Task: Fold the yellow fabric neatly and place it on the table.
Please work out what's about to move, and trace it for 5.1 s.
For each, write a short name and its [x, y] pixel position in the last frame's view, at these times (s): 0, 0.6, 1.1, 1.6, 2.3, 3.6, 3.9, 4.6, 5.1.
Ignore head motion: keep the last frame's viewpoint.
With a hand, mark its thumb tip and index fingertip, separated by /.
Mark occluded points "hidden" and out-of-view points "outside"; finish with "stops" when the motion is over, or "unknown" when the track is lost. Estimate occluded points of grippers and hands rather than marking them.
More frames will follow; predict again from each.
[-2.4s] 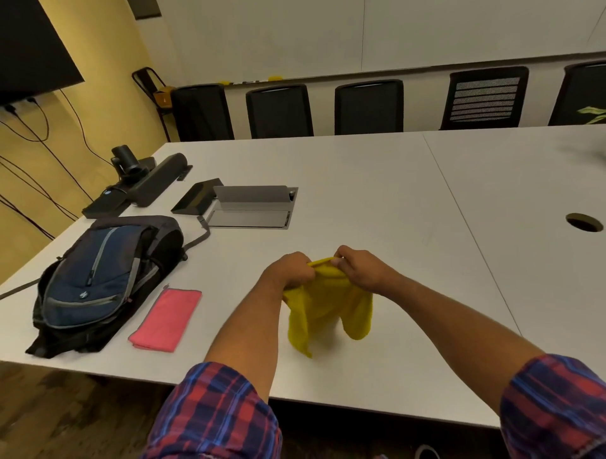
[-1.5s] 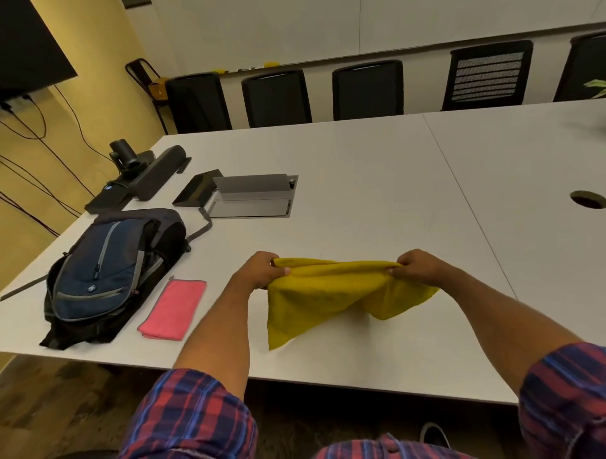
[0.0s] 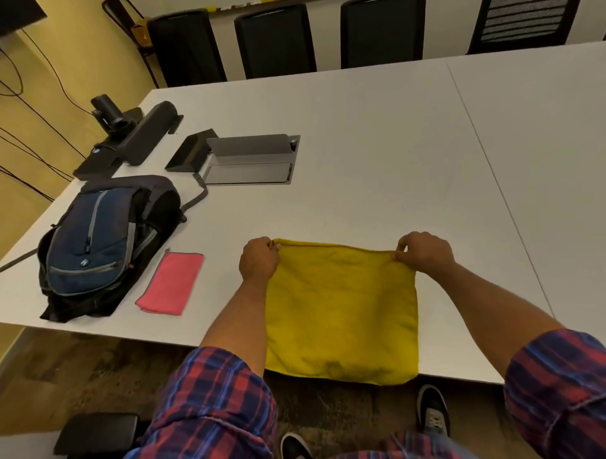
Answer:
yellow cloth: [341, 312] [346, 295] [341, 293] stops
left hand: [276, 244]/[271, 257] [293, 259]/[278, 233] [317, 311]/[303, 281] [302, 260]/[301, 254] [301, 257]/[301, 249] [304, 256]/[287, 240] [315, 297]/[295, 276] [296, 315]/[285, 303] [287, 355]/[285, 309]
right hand: [392, 254]/[400, 254] [396, 243]/[400, 225] [363, 277]/[369, 255] [372, 279]/[375, 256] [372, 278]/[375, 256] [380, 255]/[388, 233] [364, 275]/[366, 256] [364, 335]/[365, 319] [381, 362]/[366, 328]

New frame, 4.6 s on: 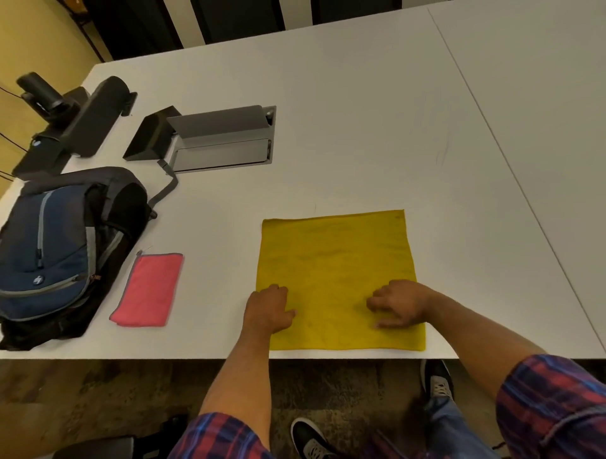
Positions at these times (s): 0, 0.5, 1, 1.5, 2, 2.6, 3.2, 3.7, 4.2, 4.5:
yellow cloth: [339, 280] [339, 280] [336, 284] [332, 271] [340, 296] [343, 305] [348, 297] [348, 293] [345, 290] [348, 279]
left hand: [297, 311]/[282, 299] [292, 356]/[283, 305] [313, 359]/[302, 323] [300, 348]/[299, 323] [275, 334]/[271, 319] [261, 285]/[264, 282] [263, 268]/[271, 269] [266, 263]/[267, 268] [268, 260]/[264, 263] [295, 269]/[286, 258]
right hand: [375, 325]/[372, 306] [395, 351]/[374, 316] [405, 327]/[379, 310] [401, 275]/[401, 280] [404, 291]/[409, 294] [412, 272]/[417, 280] [425, 264]/[425, 267] [426, 261]/[423, 264] [427, 261]/[425, 262] [406, 269]/[408, 258]

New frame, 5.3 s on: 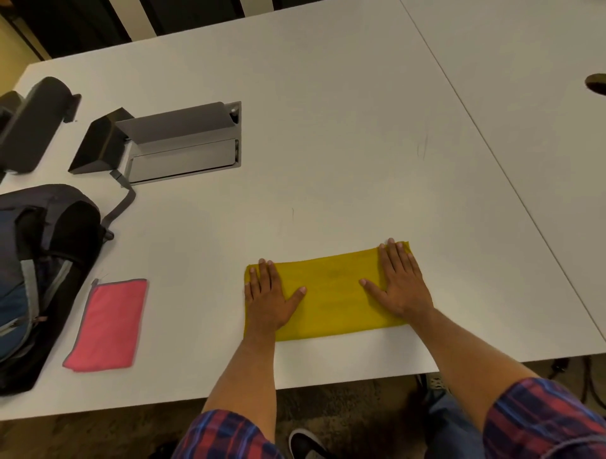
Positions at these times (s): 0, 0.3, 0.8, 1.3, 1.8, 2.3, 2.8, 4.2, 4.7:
yellow cloth: [334, 293] [334, 293] [334, 293] [334, 293] [336, 302] [331, 307] [310, 306] [302, 305] [302, 305]
left hand: [302, 288]/[267, 262] [336, 303]/[319, 279] [285, 307]/[251, 273] [325, 334]/[286, 301] [310, 335]/[284, 308] [333, 338]/[304, 315] [280, 297]/[266, 283] [289, 320]/[272, 298] [315, 346]/[274, 306]
right hand: [366, 280]/[387, 245] [342, 300]/[349, 273] [402, 295]/[420, 267] [411, 305]/[424, 296] [399, 300]/[411, 292] [379, 271]/[386, 254] [291, 324]/[279, 297] [308, 334]/[301, 297] [339, 334]/[321, 302]

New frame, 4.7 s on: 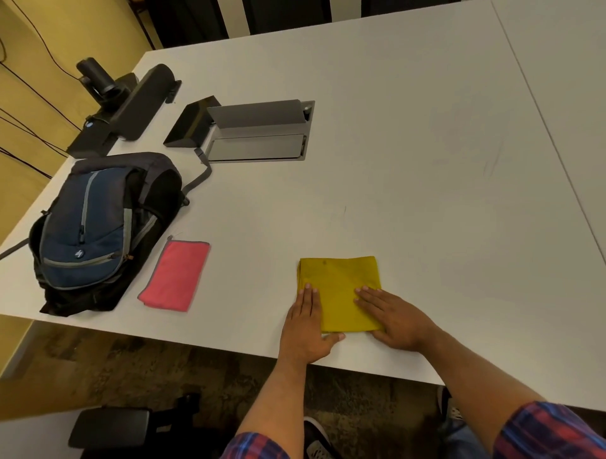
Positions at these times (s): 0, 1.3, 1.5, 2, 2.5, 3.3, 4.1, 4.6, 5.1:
yellow cloth: [339, 293] [343, 295] [342, 294] [346, 297] [350, 293] [364, 294] stops
left hand: [345, 333]/[314, 289] [319, 307]/[301, 294] [319, 309]/[300, 296] [337, 298]/[311, 271] [336, 284]/[323, 277] [329, 298]/[322, 290] [320, 297]/[323, 277] [323, 322]/[317, 300] [308, 315]/[317, 306]
right hand: [369, 329]/[357, 295] [378, 296]/[383, 272] [357, 286]/[349, 255] [347, 273]/[342, 267] [362, 263]/[351, 255] [374, 257]/[384, 256] [341, 277]/[331, 260] [339, 326]/[341, 316] [341, 317]/[329, 300]

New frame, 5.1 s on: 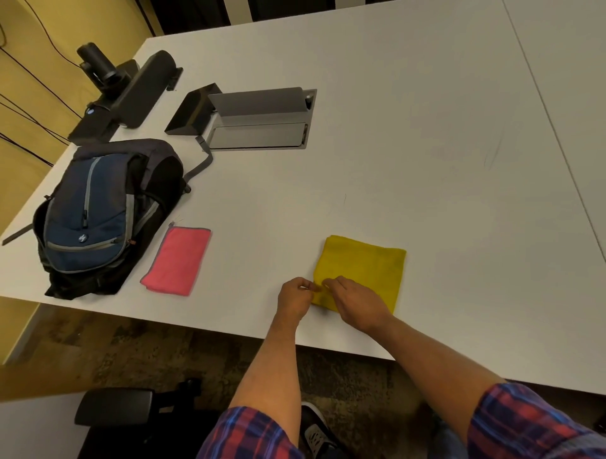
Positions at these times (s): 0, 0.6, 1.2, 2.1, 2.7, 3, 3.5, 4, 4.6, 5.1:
left hand: [307, 299]/[316, 290] [318, 292]/[314, 288] [333, 283]/[314, 288] [332, 266]/[335, 255] [340, 278]/[345, 264] [343, 278]/[350, 263] [344, 267]/[338, 262] [335, 280]/[338, 287] [339, 292]/[327, 292] [312, 279]/[314, 291]
right hand: [340, 301]/[328, 285] [361, 309]/[355, 304] [365, 314]/[356, 304] [368, 250]/[376, 240] [355, 255]/[337, 227] [350, 243]/[354, 248] [357, 231]/[359, 239] [371, 251]/[366, 246] [380, 251]/[374, 247] [367, 254]/[370, 247]

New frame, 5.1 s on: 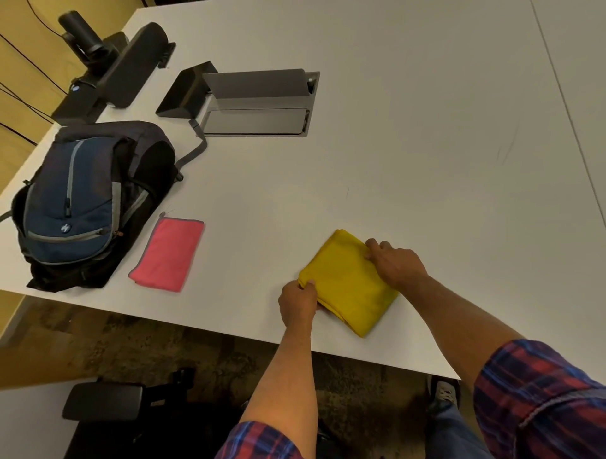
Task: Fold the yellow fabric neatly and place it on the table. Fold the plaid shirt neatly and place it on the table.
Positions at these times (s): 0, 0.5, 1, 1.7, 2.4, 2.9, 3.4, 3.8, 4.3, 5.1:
yellow cloth: [348, 281] [350, 280] [347, 279] [277, 269] [228, 258] [222, 259] [213, 274] [213, 274] [213, 274] hidden
left hand: [310, 279]/[313, 291] [362, 286]/[337, 258] [374, 298]/[330, 263] [294, 290]/[256, 261] [249, 282]/[208, 253] [242, 292]/[202, 257] [253, 316]/[201, 271] [227, 377]/[126, 341] outside outside
right hand: [370, 253]/[372, 246] [379, 263]/[384, 249] [387, 259]/[388, 250] [290, 289]/[288, 253] [243, 278]/[239, 242] [237, 281]/[235, 242] [253, 282]/[240, 252] [216, 324]/[179, 298] outside outside

